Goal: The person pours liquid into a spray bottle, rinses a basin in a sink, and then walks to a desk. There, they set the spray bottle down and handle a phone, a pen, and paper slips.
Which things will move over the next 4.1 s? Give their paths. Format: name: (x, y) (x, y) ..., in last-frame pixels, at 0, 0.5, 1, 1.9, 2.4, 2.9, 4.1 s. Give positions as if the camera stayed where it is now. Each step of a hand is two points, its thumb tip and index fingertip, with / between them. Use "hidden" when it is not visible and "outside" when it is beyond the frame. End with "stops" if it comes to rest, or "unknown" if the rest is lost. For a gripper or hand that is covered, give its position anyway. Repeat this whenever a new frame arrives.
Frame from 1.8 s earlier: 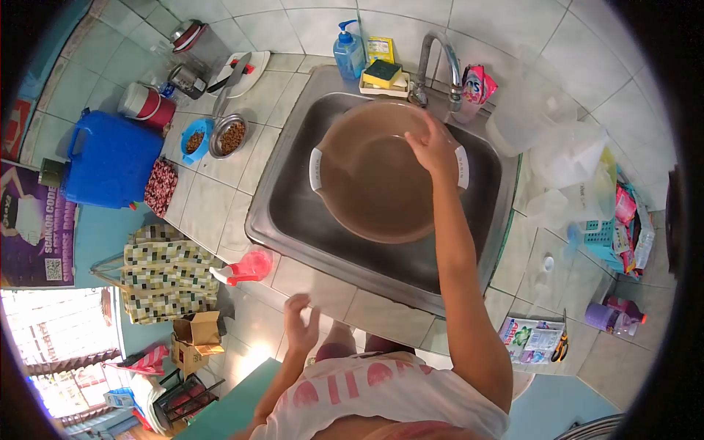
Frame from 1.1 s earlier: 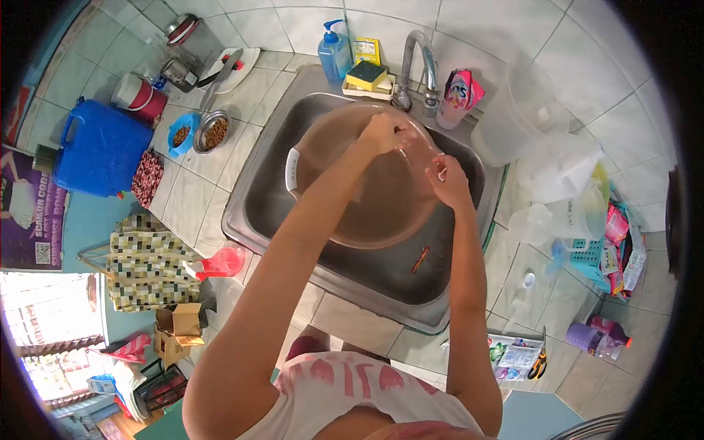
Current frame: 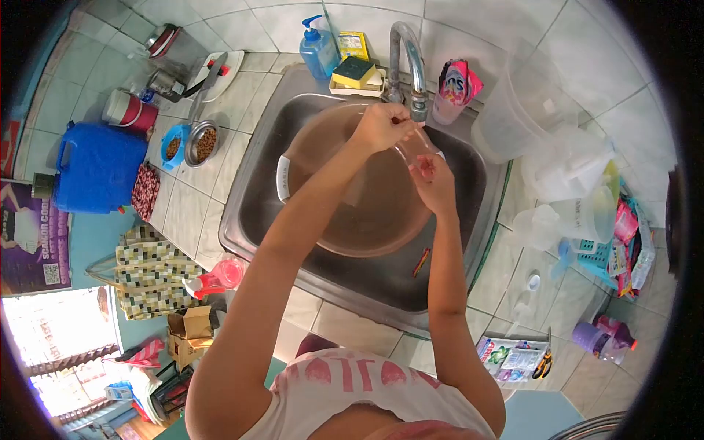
pink spray bottle: (220, 277) (220, 277) (220, 277) (220, 277) (218, 277) (219, 282) outside
brown plastic basin: (360, 179) (360, 179) (363, 180) (347, 185) (301, 233) hidden hidden
left hand: (417, 129)/(409, 128) (420, 131)/(411, 130) (398, 109)/(377, 91) (375, 153)/(371, 143) (285, 373)/(276, 363) (394, 424)/(405, 421) outside
right hand: (412, 167)/(420, 159) (426, 174)/(434, 166) (429, 195)/(438, 188) (411, 211)/(423, 197) (226, 295)/(206, 263) (213, 318)/(213, 309) outside

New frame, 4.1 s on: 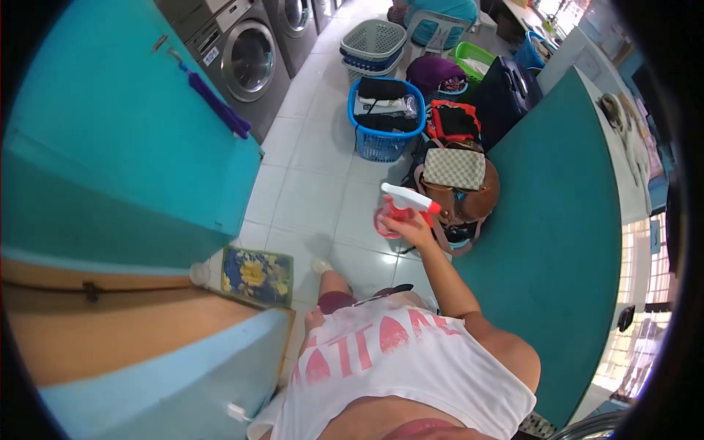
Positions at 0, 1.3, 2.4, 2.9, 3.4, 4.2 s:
pink spray bottle: (398, 211) (289, 9) outside outside outside outside
left hand: (318, 304)/(316, 311) outside outside outside outside outside
right hand: (380, 220)/(390, 197) (283, 1)/outside outside outside outside outside

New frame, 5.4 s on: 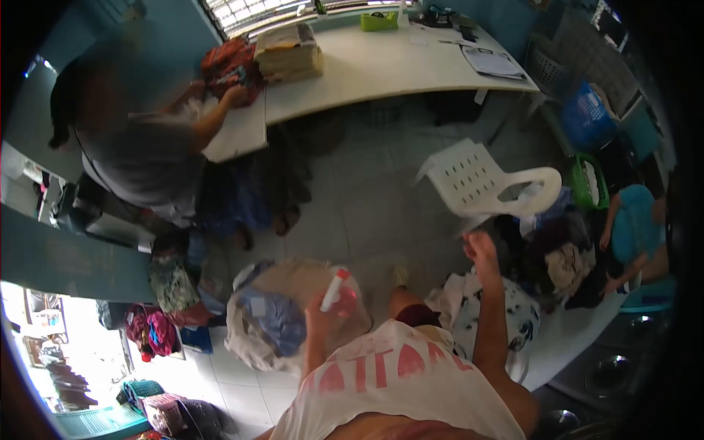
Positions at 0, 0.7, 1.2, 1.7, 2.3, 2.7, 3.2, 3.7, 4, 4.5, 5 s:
pink spray bottle: (340, 295) (351, 119) (325, 8) (304, 10) (288, 38) stops
left hand: (343, 303)/(336, 292) (354, 115)/(346, 109) (322, 6)/(317, 4) (303, 6)/(296, 8) (286, 32)/(276, 36) (307, 6)/outside (400, 31)/(400, 28) (420, 42)/(422, 36) stops
right hand: (473, 248)/(473, 249) (424, 193)/(426, 206) (420, 130)/(416, 140) (433, 104)/(435, 113) (412, 128)/(414, 134) (415, 111)/(419, 123) (459, 125)/(461, 132) (490, 47)/(498, 48) (459, 28)/(472, 24) (462, 31)/(470, 22) (480, 30)/(471, 20)

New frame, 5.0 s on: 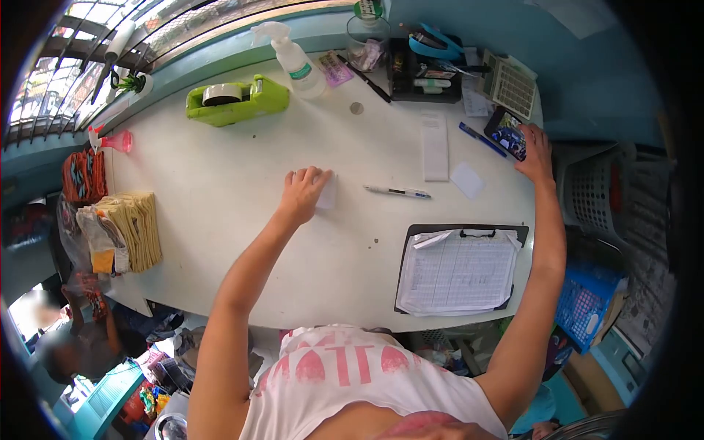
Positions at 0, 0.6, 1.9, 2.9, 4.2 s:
black smartphone: (509, 133) (449, 82) stops
square white notepad: (323, 191) (324, 191) (327, 179) (331, 123) (349, 98)
white pen with black grip: (397, 192) (397, 192) (397, 192) (375, 98) (421, 42)
left hand: (309, 203)/(329, 171) (309, 195)/(327, 172) (314, 194)/(330, 156) (330, 125)/(308, 123) (349, 155)/(337, 142)
right hand: (521, 160)/(520, 125) (470, 91)/(463, 82) (441, 144)/(442, 125) (369, 106)/(379, 92) (449, 53)/(446, 45)

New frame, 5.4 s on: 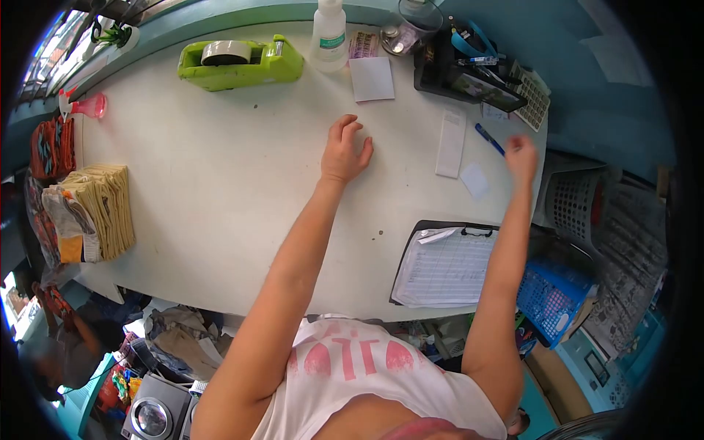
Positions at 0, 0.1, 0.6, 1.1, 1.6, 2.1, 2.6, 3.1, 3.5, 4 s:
blue pen: (491, 140) (486, 137) (552, 86) (485, 62) (485, 62) (485, 62) (485, 62) hidden hidden hidden
small white paper slip: (474, 179) (474, 179) (474, 179) (474, 179) (478, 179) (451, 136) (513, 150) (513, 150) (513, 150) hidden
long white paper slip: (450, 144) (450, 144) (450, 144) (450, 144) (450, 144) (447, 153) (524, 136) (524, 136) (524, 136) hidden
black clipboard with papers: (449, 265) (449, 265) (449, 265) (449, 265) (449, 265) (449, 265) (449, 265) (452, 267) (462, 275) (498, 166)
left hand: (367, 139)/(360, 126) (367, 139)/(360, 126) (368, 139)/(361, 127) (369, 139)/(361, 127) (368, 139)/(361, 128) (368, 140)/(362, 129) (369, 138)/(363, 128) (387, 182)/(382, 157) (432, 257)/(433, 233) (388, 253)/(381, 219)
right hand: (516, 134)/(520, 131) (492, 147)/(496, 141) (545, 82)/(573, 88) (551, 113)/(554, 108) (475, 178)/(488, 174) (436, 149)/(463, 146) (534, 162)/(536, 173) (448, 294)/(460, 312) (464, 287)/(465, 286) (509, 207)/(500, 200)

